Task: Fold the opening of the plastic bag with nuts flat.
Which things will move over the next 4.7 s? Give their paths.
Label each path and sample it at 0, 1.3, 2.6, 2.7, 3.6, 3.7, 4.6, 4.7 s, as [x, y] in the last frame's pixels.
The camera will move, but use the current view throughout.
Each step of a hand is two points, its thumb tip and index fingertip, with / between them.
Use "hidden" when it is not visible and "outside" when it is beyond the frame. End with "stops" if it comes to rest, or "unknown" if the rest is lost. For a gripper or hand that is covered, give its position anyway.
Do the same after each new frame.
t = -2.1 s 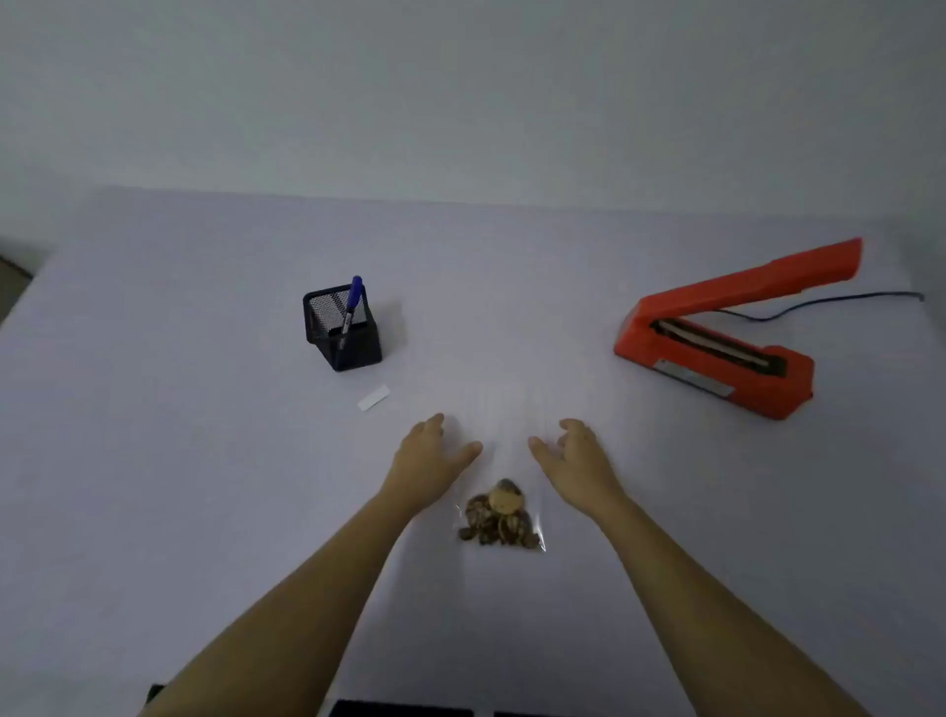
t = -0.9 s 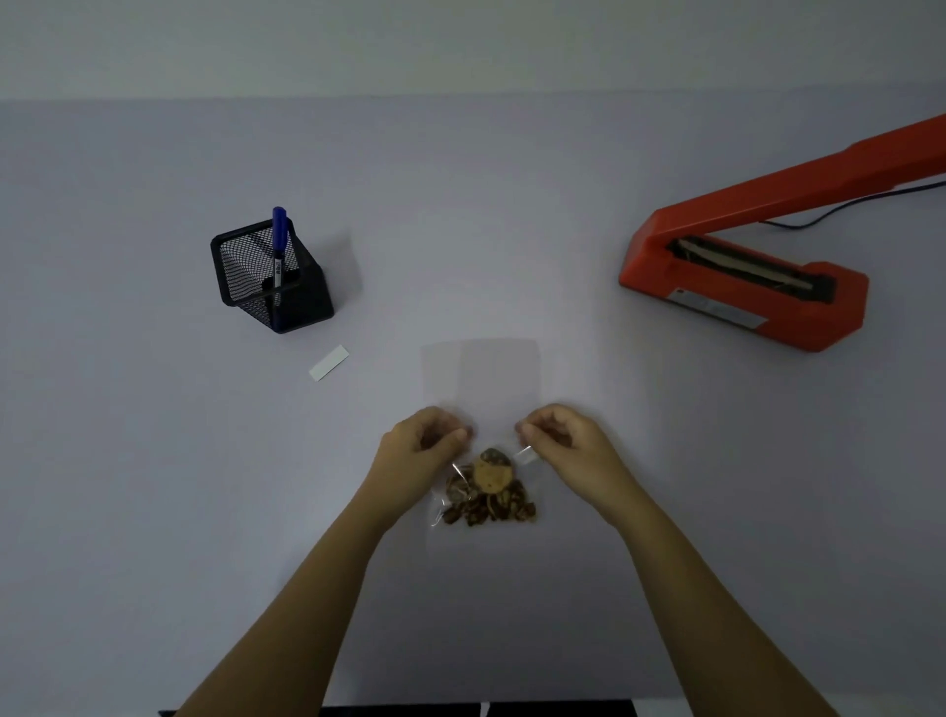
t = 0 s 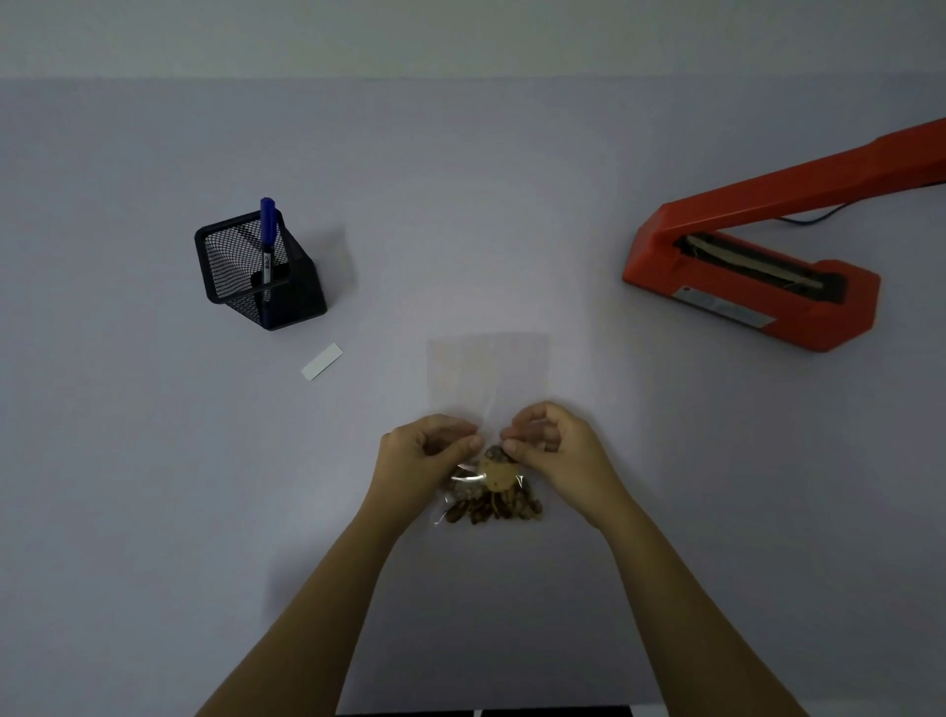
left hand: [476, 444]/[475, 434] [452, 442]/[447, 433] [458, 426]/[447, 434] [449, 428]/[440, 435] [458, 427]/[458, 334] [458, 424]/[456, 340] [453, 423]/[459, 356] [446, 426]/[455, 394]
right hand: [502, 443]/[512, 427] [497, 438]/[502, 407] [496, 424]/[498, 425] [499, 422]/[500, 424] [495, 422]/[492, 335] [497, 423]/[493, 335] [493, 422]/[492, 345] [494, 421]/[490, 379]

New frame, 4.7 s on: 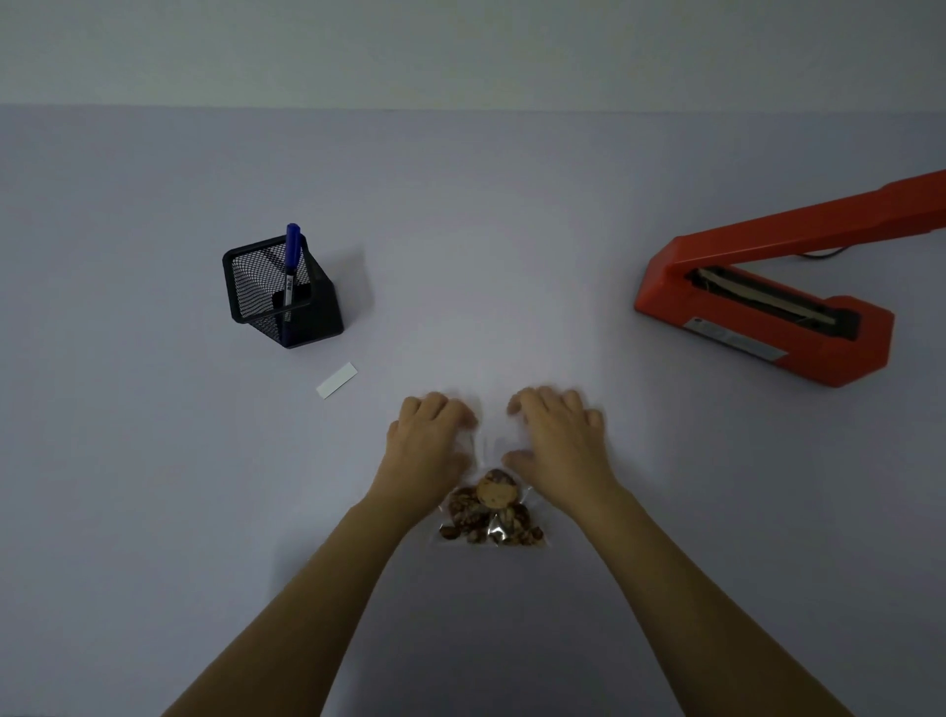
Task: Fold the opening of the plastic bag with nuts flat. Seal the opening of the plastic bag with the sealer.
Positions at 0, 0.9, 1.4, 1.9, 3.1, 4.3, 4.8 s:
clear plastic bag of nuts: [492, 466] [495, 464] [497, 465] [497, 466] [697, 426] [774, 378] [768, 381]
left hand: [460, 451]/[470, 419] [475, 450]/[485, 371] [471, 448]/[490, 392] [471, 447]/[472, 371] [671, 425]/[644, 326] [732, 347]/[729, 368] [724, 350]/[724, 369]
right hand: [508, 447]/[505, 406] [503, 452]/[514, 359] [503, 447]/[513, 376] [513, 451]/[522, 373] [742, 435]/[757, 405] [842, 356]/[879, 362] [837, 351]/[884, 369]

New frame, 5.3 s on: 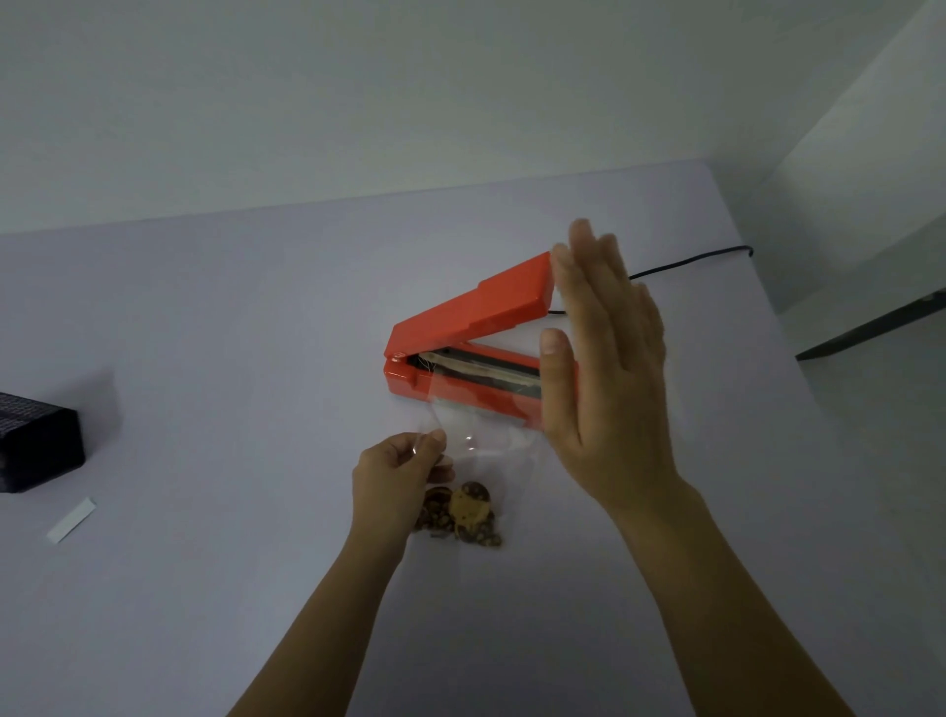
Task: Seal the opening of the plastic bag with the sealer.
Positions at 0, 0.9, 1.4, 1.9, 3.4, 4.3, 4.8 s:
red heat sealer: [492, 350] [505, 376] [505, 376] [504, 376] [504, 377] [498, 351] [498, 351]
left hand: [436, 430]/[445, 444] [434, 432]/[442, 448] [436, 432]/[443, 449] [435, 433]/[443, 450] [434, 433]/[442, 449] [439, 436]/[441, 376] [442, 429]/[441, 367]
right hand: [549, 324]/[559, 250] [590, 394]/[591, 363] [592, 396]/[588, 368] [589, 401]/[588, 366] [585, 394]/[586, 364] [541, 431]/[543, 431] [526, 410]/[525, 409]

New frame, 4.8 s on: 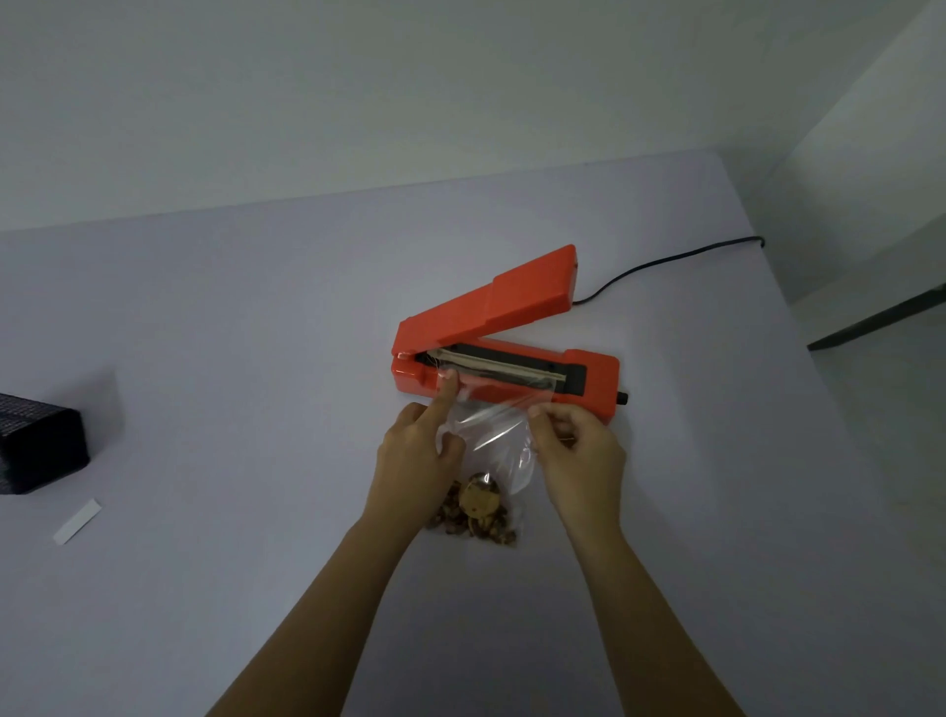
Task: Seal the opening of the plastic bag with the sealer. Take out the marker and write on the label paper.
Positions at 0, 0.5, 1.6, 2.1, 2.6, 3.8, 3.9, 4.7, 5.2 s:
clear plastic bag of nuts: [489, 454] [487, 452] [474, 443] [470, 449] [465, 446] [321, 563] [321, 556] [126, 575] [126, 575]
left hand: [450, 427]/[449, 364] [450, 424]/[449, 364] [435, 429]/[440, 362] [435, 431]/[438, 363] [433, 431]/[437, 359] [269, 539]/[275, 532] [270, 530]/[275, 520] outside outside
right hand: [536, 408]/[535, 407] [524, 405]/[524, 403] [489, 407]/[482, 401] [490, 405]/[487, 392] [472, 403]/[469, 399] [372, 498]/[372, 487] [374, 494]/[380, 481] [201, 439]/[200, 416] outside

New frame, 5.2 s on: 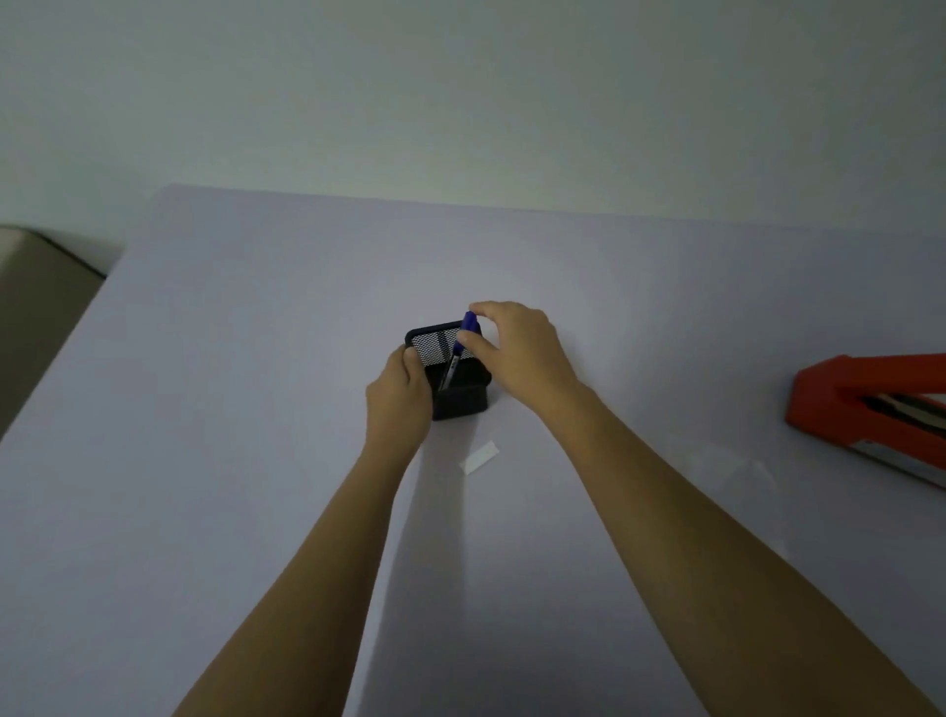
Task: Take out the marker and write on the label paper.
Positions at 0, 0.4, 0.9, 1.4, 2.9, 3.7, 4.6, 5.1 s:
blue marker: [458, 350] [471, 325] [563, 312] [636, 334] [557, 444] [527, 453] stops
small blue marker cap: hidden [443, 373] [495, 362] [513, 408] [367, 473] stops
left hand: [405, 349]/[421, 365] [404, 340]/[398, 326] [492, 366]/[494, 365] [493, 415]/[498, 449] [469, 474]/[463, 464] [451, 478]/[448, 465] stops
right hand: [462, 327]/[469, 304] [499, 278]/[498, 261] [568, 264]/[570, 268] [657, 289]/[633, 326] [505, 417]/[503, 444] [484, 423]/[492, 459] stops

